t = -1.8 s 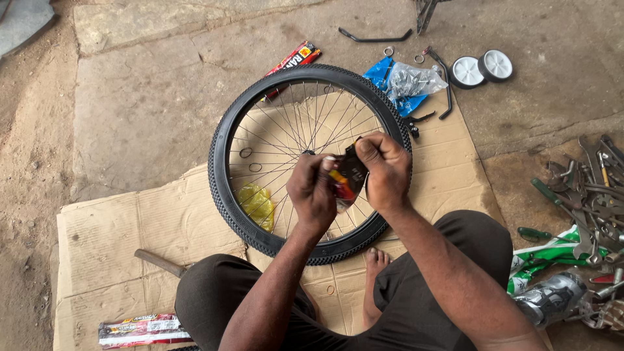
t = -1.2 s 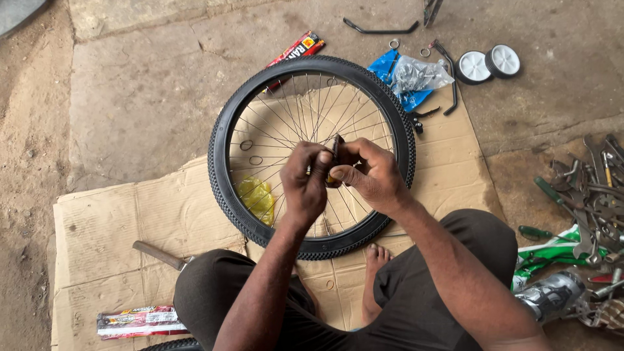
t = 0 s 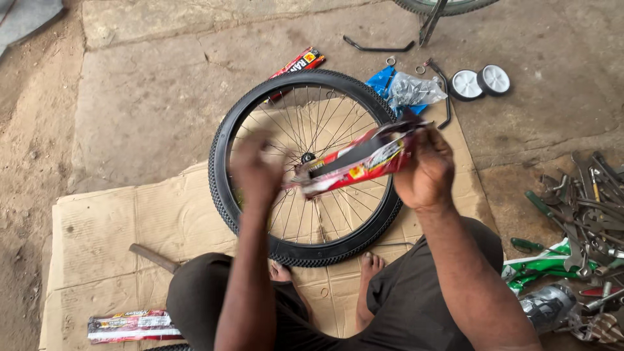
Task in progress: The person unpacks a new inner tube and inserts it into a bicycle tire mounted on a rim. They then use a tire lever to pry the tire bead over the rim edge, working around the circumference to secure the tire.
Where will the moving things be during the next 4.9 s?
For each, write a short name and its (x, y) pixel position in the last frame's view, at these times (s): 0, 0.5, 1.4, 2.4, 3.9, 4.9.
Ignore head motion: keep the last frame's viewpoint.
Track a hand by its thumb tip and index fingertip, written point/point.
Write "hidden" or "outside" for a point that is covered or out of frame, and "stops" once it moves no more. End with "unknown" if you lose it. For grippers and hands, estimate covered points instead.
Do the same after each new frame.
red plastic inner tube wrapper: (359, 168) (334, 156) (316, 201) (306, 168) (55, 259) (55, 259)
black rubber inner tube: (356, 156) (339, 146) (326, 192) (312, 168) (366, 170) (317, 138)
left hand: (289, 153)/(272, 137) (358, 170)/(332, 159) (292, 143)/(299, 160) (278, 140)/(287, 147) (364, 200)/(347, 165) (223, 141)/(240, 130)
right hand: (421, 133)/(415, 127) (369, 148)/(367, 138) (323, 189)/(323, 165) (306, 176)/(308, 156) (407, 103)/(383, 92) (401, 120)/(392, 103)

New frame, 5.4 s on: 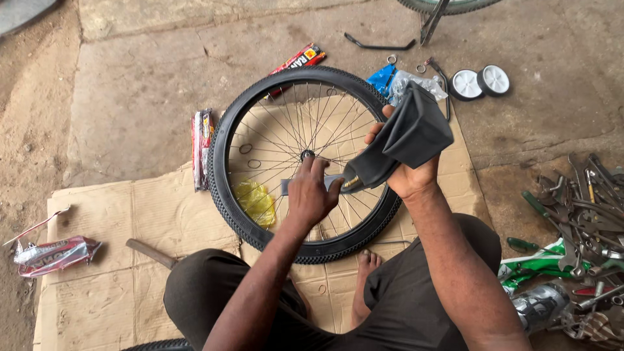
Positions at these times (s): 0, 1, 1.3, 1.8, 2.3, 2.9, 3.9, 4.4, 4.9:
black rubber inner tube: (390, 151) (368, 165) (342, 171) (313, 212) (312, 210) (307, 211) (308, 210) (309, 209) (315, 207)
left hand: (341, 180)/(329, 165) (369, 201)/(365, 197) (369, 203)/(374, 207) (329, 164)/(324, 189) (333, 165)/(324, 184) (320, 154)/(316, 176) (322, 153)/(316, 175) (325, 154)/(318, 176) (331, 152)/(322, 175)
right hand: (425, 125)/(402, 100) (394, 136)/(379, 132) (354, 131)/(351, 142) (331, 191)/(334, 188) (342, 201)/(341, 179) (331, 187)/(340, 182) (335, 174)/(333, 171) (339, 174)/(336, 169) (344, 174)/(342, 169)

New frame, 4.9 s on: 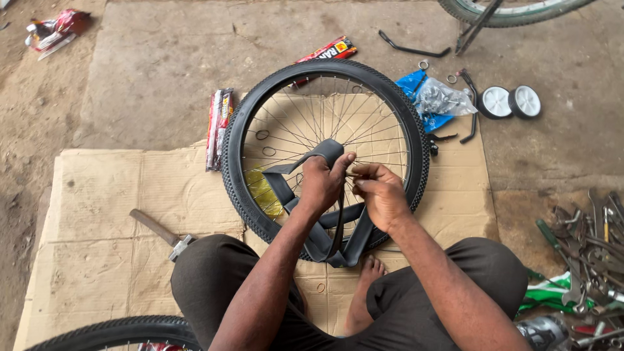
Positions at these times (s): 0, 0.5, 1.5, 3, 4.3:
black rubber inner tube: (326, 207) (324, 206) (427, 219) (339, 117) (319, 161)
left hand: (352, 154)/(339, 175) (351, 154)/(339, 174) (235, 116)/(225, 135) (274, 228)/(265, 226) (281, 250)/(286, 239)
right hand: (360, 177)/(358, 171) (361, 174)/(355, 167) (495, 213)/(466, 196) (300, 210)/(311, 208) (314, 237)/(309, 233)

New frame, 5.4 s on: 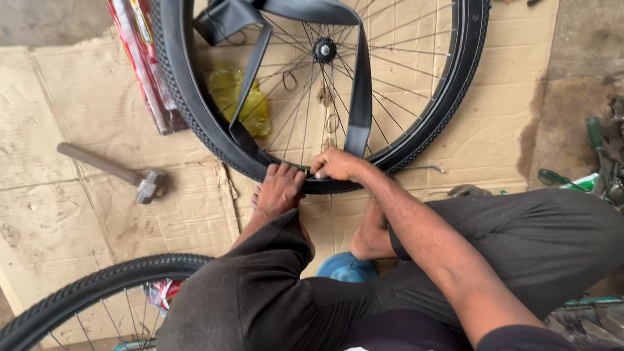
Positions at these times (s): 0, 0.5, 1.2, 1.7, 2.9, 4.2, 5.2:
left hand: (305, 196)/(299, 182) (300, 187)/(297, 180) (306, 193)/(303, 176) (309, 191)/(306, 175) (317, 187)/(308, 176) (320, 185)/(312, 171) (326, 187)/(317, 163)
right hand: (308, 178)/(301, 173) (330, 173)/(318, 179) (297, 164)/(317, 161) (298, 173)/(326, 157) (318, 189)/(323, 179) (316, 168)/(309, 153) (314, 163)/(307, 159)

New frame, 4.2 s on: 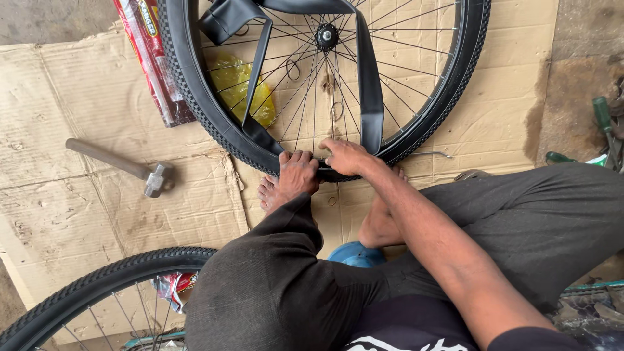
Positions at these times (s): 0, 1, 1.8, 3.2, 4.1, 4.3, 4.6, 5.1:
black rubber inner tube: (307, 54) (308, 52) (308, 52) (307, 48) (306, 47) (306, 48) (302, 48) (299, 38)
left hand: (326, 175)/(317, 162) (332, 177)/(322, 153) (328, 178)/(320, 158) (296, 176)/(293, 155) (298, 162)/(295, 153) (298, 159)/(299, 152) (313, 169)/(304, 153) (313, 147)/(309, 148)
right hand: (322, 158)/(314, 144) (320, 154)/(312, 150) (320, 154)/(313, 151) (297, 149)/(292, 146) (302, 148)/(300, 145) (300, 147)/(302, 144) (308, 133)/(307, 129) (315, 133)/(308, 131)

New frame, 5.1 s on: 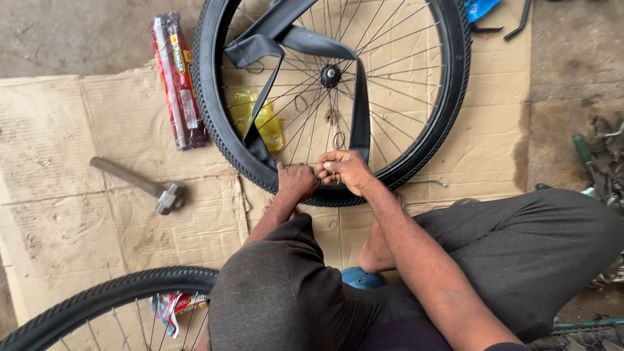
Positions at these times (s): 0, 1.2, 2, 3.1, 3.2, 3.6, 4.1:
left hand: (316, 174)/(311, 175) (305, 168)/(304, 160) (302, 165)/(297, 150) (317, 176)/(292, 149) (316, 171)/(297, 150) stops
right hand: (318, 159)/(311, 156) (308, 168)/(305, 165) (304, 175)/(306, 172) (309, 164)/(303, 156) (310, 164)/(304, 155) (306, 162)/(305, 153) (307, 164)/(306, 160)

